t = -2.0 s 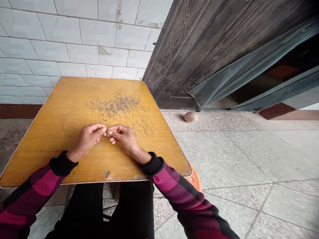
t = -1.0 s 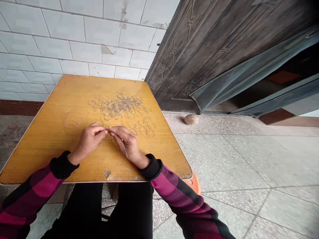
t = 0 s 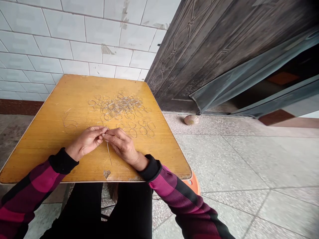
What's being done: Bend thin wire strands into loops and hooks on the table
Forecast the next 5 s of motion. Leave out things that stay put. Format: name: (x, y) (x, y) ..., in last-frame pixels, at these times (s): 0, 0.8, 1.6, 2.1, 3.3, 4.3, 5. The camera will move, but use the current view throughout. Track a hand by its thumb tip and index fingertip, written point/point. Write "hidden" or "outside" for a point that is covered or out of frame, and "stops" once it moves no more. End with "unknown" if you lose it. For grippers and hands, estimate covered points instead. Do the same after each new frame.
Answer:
thin silver wire strand: (107, 141) (103, 134) (108, 138) (108, 137) (107, 138) (110, 143) (109, 132)
left hand: (108, 130)/(105, 131) (104, 125)/(103, 128) (103, 136)/(103, 139) (103, 139)/(104, 143) (105, 139)/(104, 144) (110, 142)/(109, 145) (108, 133)/(107, 138)
right hand: (107, 141)/(99, 136) (109, 138)/(105, 138) (117, 139)/(108, 130) (113, 140)/(110, 137) (113, 141)/(109, 139) (114, 139)/(111, 140) (121, 123)/(114, 123)

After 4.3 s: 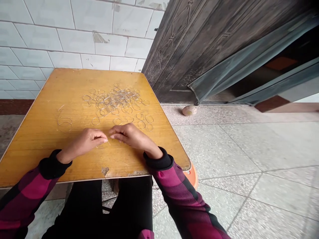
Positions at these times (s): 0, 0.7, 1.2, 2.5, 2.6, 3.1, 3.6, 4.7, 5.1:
thin silver wire strand: (107, 140) (105, 129) (109, 136) (106, 131) (106, 133) (108, 134) (106, 134) (105, 128) (106, 128)
left hand: (106, 139)/(106, 142) (104, 130)/(103, 134) (109, 136)/(108, 142) (106, 133)/(103, 140) (106, 133)/(102, 141) (108, 134)/(105, 141) (107, 134)/(102, 141) (105, 130)/(103, 137) (105, 130)/(103, 136)
right hand: (110, 136)/(108, 136) (117, 118)/(110, 119) (111, 126)/(111, 124) (114, 123)/(112, 124) (114, 124)/(112, 124) (112, 124)/(113, 126) (108, 132)/(103, 129) (110, 121)/(108, 119) (109, 120)/(109, 120)

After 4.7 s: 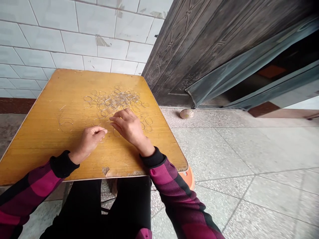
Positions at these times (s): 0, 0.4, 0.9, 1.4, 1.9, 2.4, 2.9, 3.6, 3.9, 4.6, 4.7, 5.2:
thin silver wire strand: (107, 129) (107, 129) (108, 130) (102, 126) (101, 128) (103, 129) (97, 124) (99, 126) (100, 128) (109, 139) stops
left hand: (106, 131)/(104, 137) (106, 130)/(104, 136) (106, 128)/(104, 134) (98, 120)/(97, 122) (101, 124)/(100, 127) (103, 126)/(104, 128) (97, 124)/(97, 126) (100, 127)/(98, 130) (100, 126)/(98, 130) (109, 140)/(108, 144) (110, 141)/(109, 146) (110, 139)/(109, 142)
right hand: (111, 122)/(109, 120) (110, 121)/(110, 120) (113, 119)/(113, 121) (103, 129)/(103, 129) (106, 128)/(106, 126) (106, 128)/(107, 128) (101, 138)/(101, 126) (102, 137)/(103, 136) (100, 138)/(102, 137) (109, 124)/(111, 128) (108, 126)/(110, 129) (111, 121)/(110, 123)

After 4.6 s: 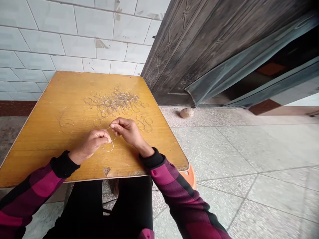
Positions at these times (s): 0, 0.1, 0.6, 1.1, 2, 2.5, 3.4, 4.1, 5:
thin silver wire strand: (110, 139) (110, 140) (110, 138) (106, 136) (108, 139) (107, 137) (108, 138) (107, 129) (106, 128)
left hand: (110, 140)/(109, 145) (111, 142)/(109, 146) (111, 139)/(110, 143) (108, 137)/(107, 141) (110, 139)/(108, 143) (109, 138)/(108, 142) (110, 139)/(109, 142) (106, 130)/(106, 133) (97, 127)/(101, 126)
right hand: (110, 125)/(111, 129) (109, 126)/(111, 130) (111, 122)/(111, 124) (110, 127)/(106, 123) (110, 127)/(112, 131) (113, 128)/(108, 125) (115, 128)/(111, 131) (106, 133)/(109, 137) (109, 132)/(111, 135)

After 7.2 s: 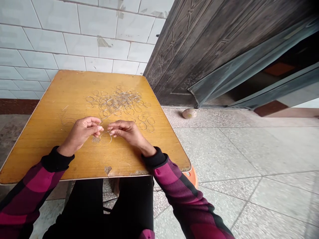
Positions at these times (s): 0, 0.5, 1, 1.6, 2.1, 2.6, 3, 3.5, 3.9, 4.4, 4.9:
left hand: (103, 128)/(101, 123) (106, 128)/(105, 132) (105, 129)/(104, 136) (104, 129)/(103, 136) (104, 129)/(102, 136) (101, 126)/(99, 134) (103, 127)/(101, 134) stops
right hand: (111, 132)/(108, 126) (109, 132)/(109, 132) (110, 131)/(109, 133) (107, 130)/(106, 133) (106, 132)/(103, 126) (101, 134)/(104, 136) (104, 132)/(105, 135) stops

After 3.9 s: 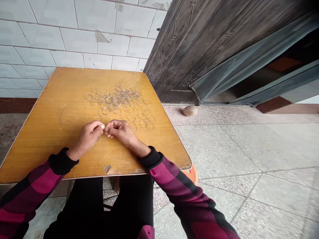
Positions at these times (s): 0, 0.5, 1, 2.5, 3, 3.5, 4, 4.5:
left hand: (103, 126)/(102, 132) (105, 130)/(103, 135) (104, 128)/(101, 134) (105, 130)/(101, 136) (104, 129)/(103, 133) (102, 126)/(102, 130) (103, 127)/(102, 131) (101, 120)/(98, 124)
right hand: (105, 129)/(106, 130) (103, 132)/(107, 133) (103, 131)/(105, 132) (105, 130)/(107, 126) (108, 121)/(109, 125) (109, 119)/(108, 122) (109, 119)/(107, 123) (97, 132)/(97, 134)

